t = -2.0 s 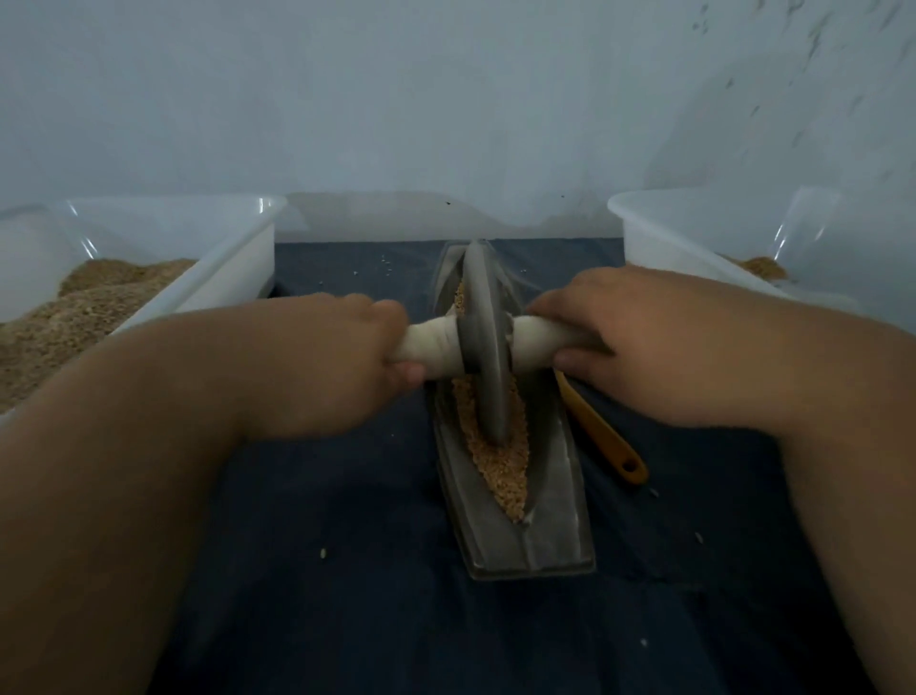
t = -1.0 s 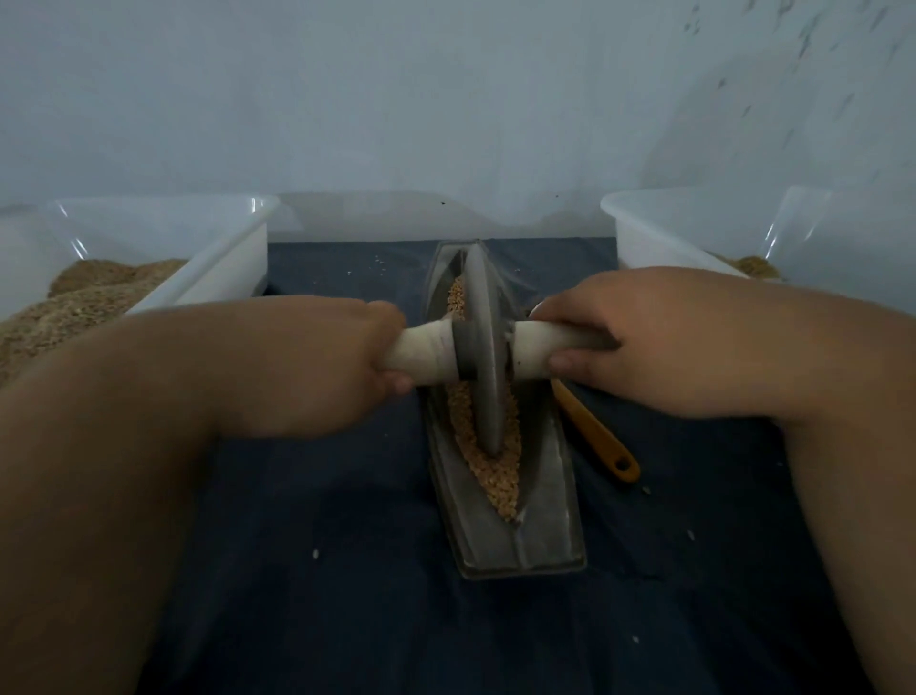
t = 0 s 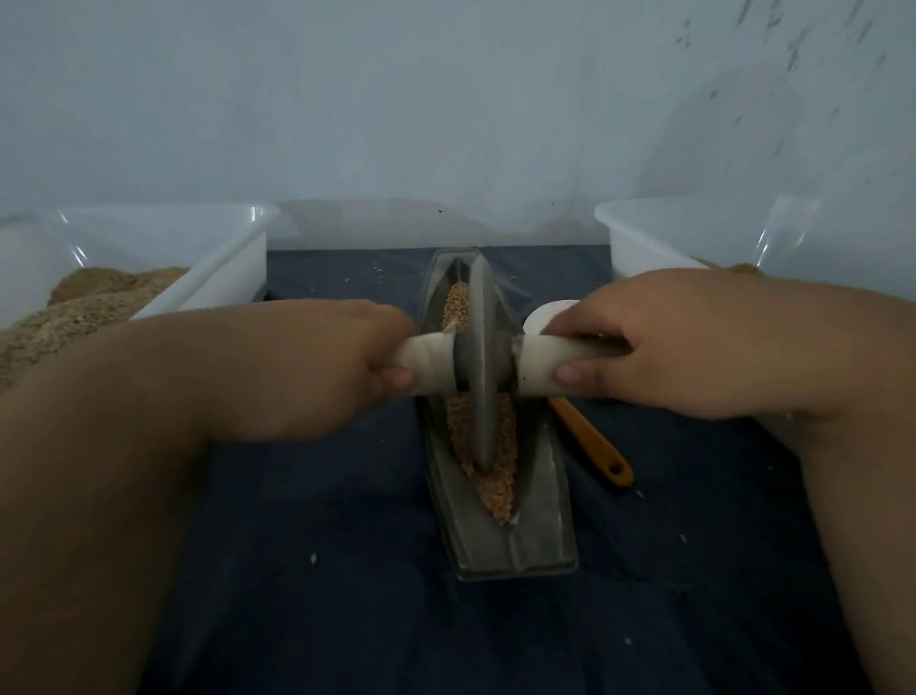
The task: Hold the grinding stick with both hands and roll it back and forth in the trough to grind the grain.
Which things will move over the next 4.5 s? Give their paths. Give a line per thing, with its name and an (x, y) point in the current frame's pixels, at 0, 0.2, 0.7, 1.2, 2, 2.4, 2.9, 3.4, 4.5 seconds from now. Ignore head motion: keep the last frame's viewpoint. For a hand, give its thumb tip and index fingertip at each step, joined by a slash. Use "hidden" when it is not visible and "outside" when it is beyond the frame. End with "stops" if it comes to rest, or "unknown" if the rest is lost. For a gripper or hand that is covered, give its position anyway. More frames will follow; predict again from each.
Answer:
metal grinding wheel with white handles: (482, 363) (481, 355) (472, 298) (493, 352) (485, 372) (474, 302) (481, 364) (470, 293) (468, 299)
left hand: (411, 372)/(398, 369) (412, 364)/(400, 367) (411, 304)/(397, 288) (421, 354)/(407, 352) (407, 396)/(402, 362) (415, 315)/(416, 283) (401, 396)/(396, 370) (411, 311)/(412, 259) (410, 322)/(415, 275)
right hand: (556, 367)/(536, 353) (537, 354)/(525, 349) (528, 306)/(527, 279) (556, 376)/(576, 372) (572, 381)/(566, 366) (538, 306)/(537, 288) (559, 374)/(552, 356) (530, 309)/(537, 253) (522, 316)/(533, 252)

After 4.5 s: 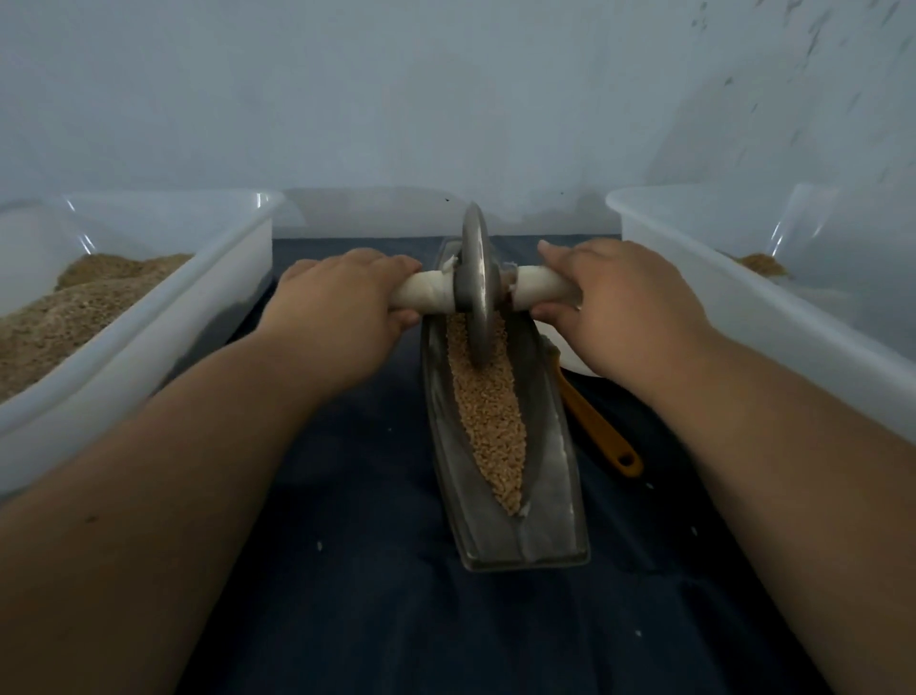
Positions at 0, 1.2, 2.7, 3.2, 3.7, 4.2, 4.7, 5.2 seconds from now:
metal grinding wheel with white handles: (477, 287) (484, 331) (478, 285) (497, 359) (470, 283) (484, 344) (474, 292) (488, 321)
left hand: (417, 309)/(422, 262) (409, 357)/(410, 331) (419, 301)/(424, 267) (410, 389)/(415, 368) (412, 303)/(421, 258) (405, 375)/(417, 336) (415, 319)/(421, 290) (419, 335)/(441, 298)
right hand: (531, 304)/(544, 239) (544, 341)/(536, 316) (527, 301)/(528, 243) (570, 366)/(545, 348) (526, 298)/(526, 243) (549, 345)/(535, 326) (528, 308)/(523, 259) (540, 329)/(530, 301)

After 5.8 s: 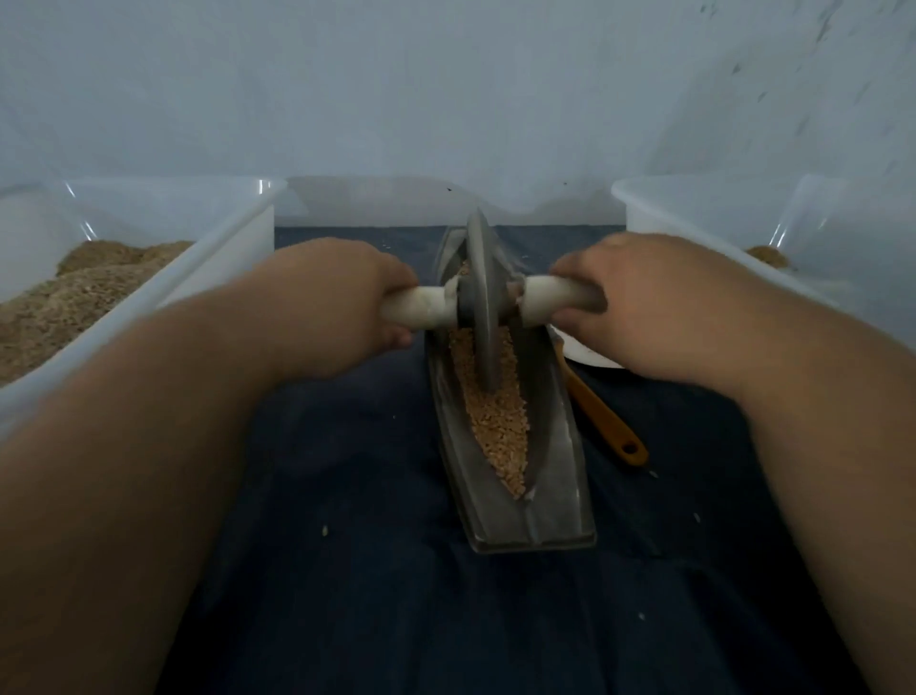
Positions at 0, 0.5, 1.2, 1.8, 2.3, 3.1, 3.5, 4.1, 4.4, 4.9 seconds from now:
metal grinding wheel with white handles: (484, 301) (481, 282) (499, 339) (478, 280) (488, 313) (496, 339) (483, 295) (493, 327) (487, 306) (481, 299)
left hand: (414, 331)/(414, 303) (414, 293)/(424, 235) (413, 367)/(415, 342) (419, 305)/(413, 265) (419, 327)/(401, 323) (415, 362)/(408, 352) (419, 301)/(408, 292) (418, 352)/(408, 339) (421, 322)/(411, 307) (421, 319)/(412, 291)
right hand: (550, 308)/(544, 283) (548, 291)/(540, 234) (565, 348)/(566, 337) (526, 296)/(527, 255) (547, 319)/(524, 292) (565, 337)/(544, 327) (535, 300)/(519, 245) (544, 342)/(542, 331) (537, 318)/(510, 271) (525, 315)/(516, 271)

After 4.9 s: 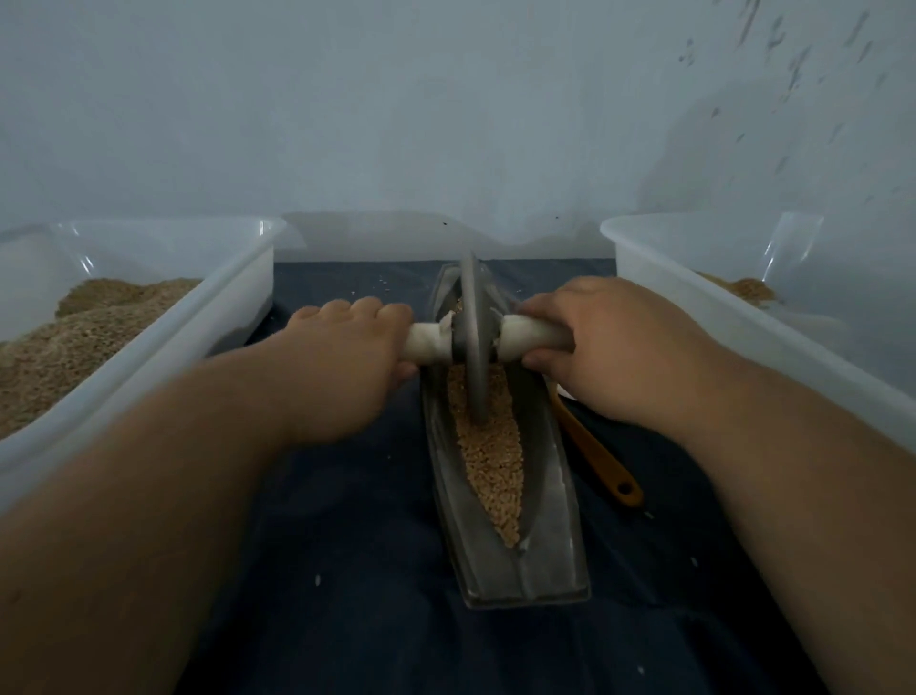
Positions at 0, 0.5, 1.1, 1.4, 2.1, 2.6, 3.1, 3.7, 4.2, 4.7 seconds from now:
metal grinding wheel with white handles: (475, 338) (483, 337) (490, 374) (483, 342) (492, 384) (483, 316) (501, 369) (487, 334) (497, 359) (486, 331)
left hand: (416, 359)/(407, 330) (415, 340)/(418, 327) (415, 395)/(400, 391) (417, 351)/(406, 342) (414, 406)/(396, 396) (418, 333)/(409, 294) (426, 392)/(416, 377) (426, 351)/(420, 321) (424, 380)/(412, 364) (428, 352)/(415, 324)
right hand: (518, 355)/(509, 311) (523, 344)/(510, 316) (529, 394)/(532, 375) (520, 355)/(512, 326) (532, 388)/(519, 368) (525, 322)/(519, 271) (582, 365)/(556, 353) (537, 370)/(531, 335) (563, 400)/(548, 367) (552, 354)/(536, 291)

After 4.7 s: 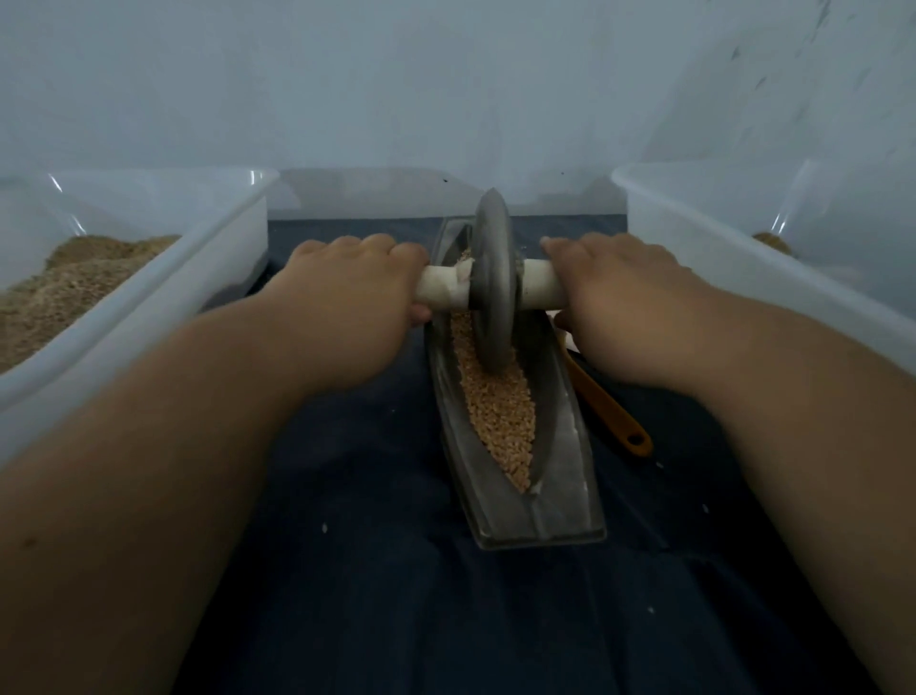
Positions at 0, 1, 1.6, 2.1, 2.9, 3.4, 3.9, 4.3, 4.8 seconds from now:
metal grinding wheel with white handles: (492, 282) (496, 309) (497, 294) (514, 320) (516, 327) (497, 297) (493, 307) (492, 300) (493, 286)
left hand: (432, 303)/(417, 275) (428, 331)/(408, 314) (434, 312)/(409, 299) (437, 329)/(412, 317) (435, 339)/(410, 329) (432, 316)/(412, 301) (427, 316)/(405, 310) (429, 315)/(407, 298) (428, 298)/(413, 279)
right hand: (561, 306)/(545, 240) (555, 331)/(557, 314) (568, 318)/(544, 304) (574, 354)/(560, 334) (574, 358)/(562, 333) (564, 315)/(542, 307) (552, 326)/(538, 311) (551, 321)/(547, 313) (566, 294)/(547, 295)

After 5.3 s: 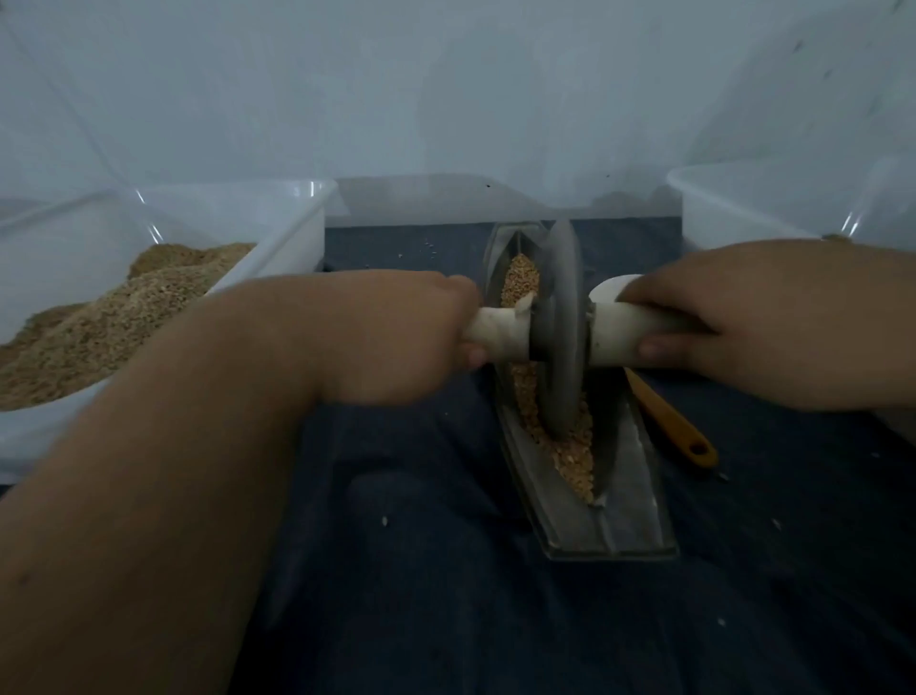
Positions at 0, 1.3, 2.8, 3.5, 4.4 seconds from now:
metal grinding wheel with white handles: (561, 331) (539, 283) (553, 339) (534, 286) (534, 281)
left hand: (488, 349)/(464, 333) (481, 296)/(465, 273) (462, 356)/(453, 353) (468, 304)/(457, 280) (476, 303)/(465, 267)
right hand: (632, 352)/(611, 333) (597, 291)/(587, 270) (638, 356)/(628, 337) (595, 299)/(588, 276) (589, 296)/(589, 262)

